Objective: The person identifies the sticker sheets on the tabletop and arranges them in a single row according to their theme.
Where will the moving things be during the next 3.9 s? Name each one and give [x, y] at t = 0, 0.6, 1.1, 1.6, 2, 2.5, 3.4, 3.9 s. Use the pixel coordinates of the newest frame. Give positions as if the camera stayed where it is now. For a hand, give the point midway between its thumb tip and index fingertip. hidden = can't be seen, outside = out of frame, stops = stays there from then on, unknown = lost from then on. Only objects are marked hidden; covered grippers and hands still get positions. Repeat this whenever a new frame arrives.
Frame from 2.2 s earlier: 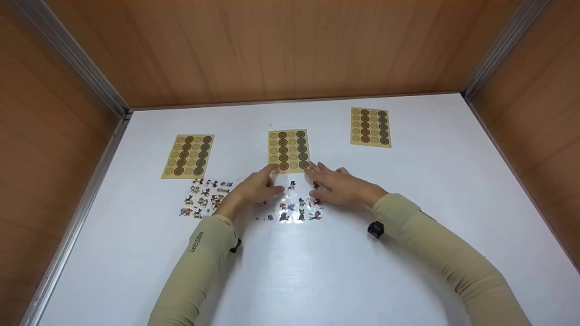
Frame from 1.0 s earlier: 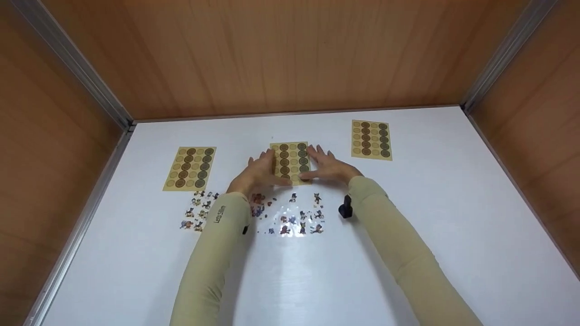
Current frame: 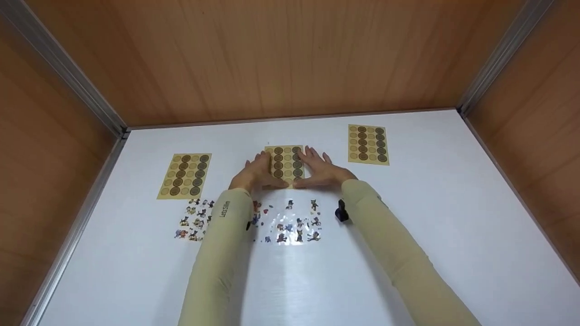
yellow sheet of round stickers: [285, 167] [286, 167] [285, 167] [286, 166] [285, 166] [288, 164] [290, 164] [298, 156]
left hand: [275, 168] [275, 169] [277, 170] [277, 170] [277, 170] [278, 170] [284, 173] [292, 164]
right hand: [293, 168] [291, 171] [291, 171] [291, 171] [290, 172] [290, 171] [291, 167] [297, 144]

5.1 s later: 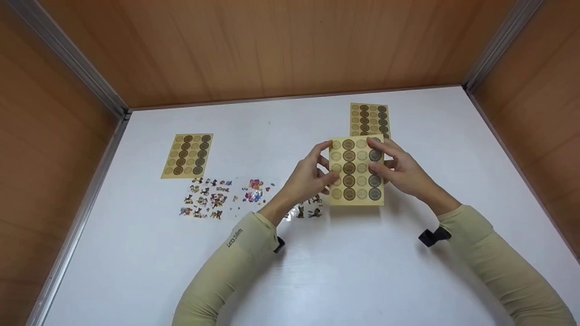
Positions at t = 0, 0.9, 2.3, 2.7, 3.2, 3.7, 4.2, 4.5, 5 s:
yellow sheet of round stickers: [356, 170] [360, 187] [352, 191] stops
left hand: [332, 159] [341, 184] [339, 189] [338, 189] [330, 183] [263, 165] [192, 156] [184, 158] [183, 153]
right hand: [365, 152] [367, 172] [362, 179] [361, 179] [356, 175] [330, 169] [268, 160] [238, 154] [212, 153]

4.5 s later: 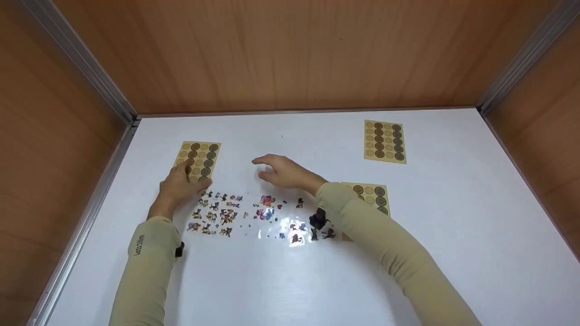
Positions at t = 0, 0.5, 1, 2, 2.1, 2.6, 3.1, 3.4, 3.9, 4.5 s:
yellow sheet of round stickers: [195, 163] [201, 162] [217, 158] [218, 157] [218, 158] [220, 156] [222, 155] [223, 154] [227, 152] [242, 137]
left hand: [194, 170] [193, 164] [200, 162] [204, 163] [204, 163] [205, 163] [210, 164] [210, 165] [213, 159] [228, 137]
right hand: [251, 169] [223, 166] stops

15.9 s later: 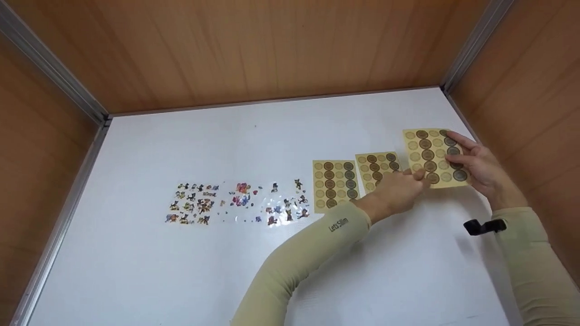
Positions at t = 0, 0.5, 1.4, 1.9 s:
yellow sheet of round stickers: [435, 158] [435, 174] [428, 176] [427, 176]
left hand: [419, 187] [422, 208] stops
right hand: [440, 144] [437, 157] [433, 165] [432, 165]

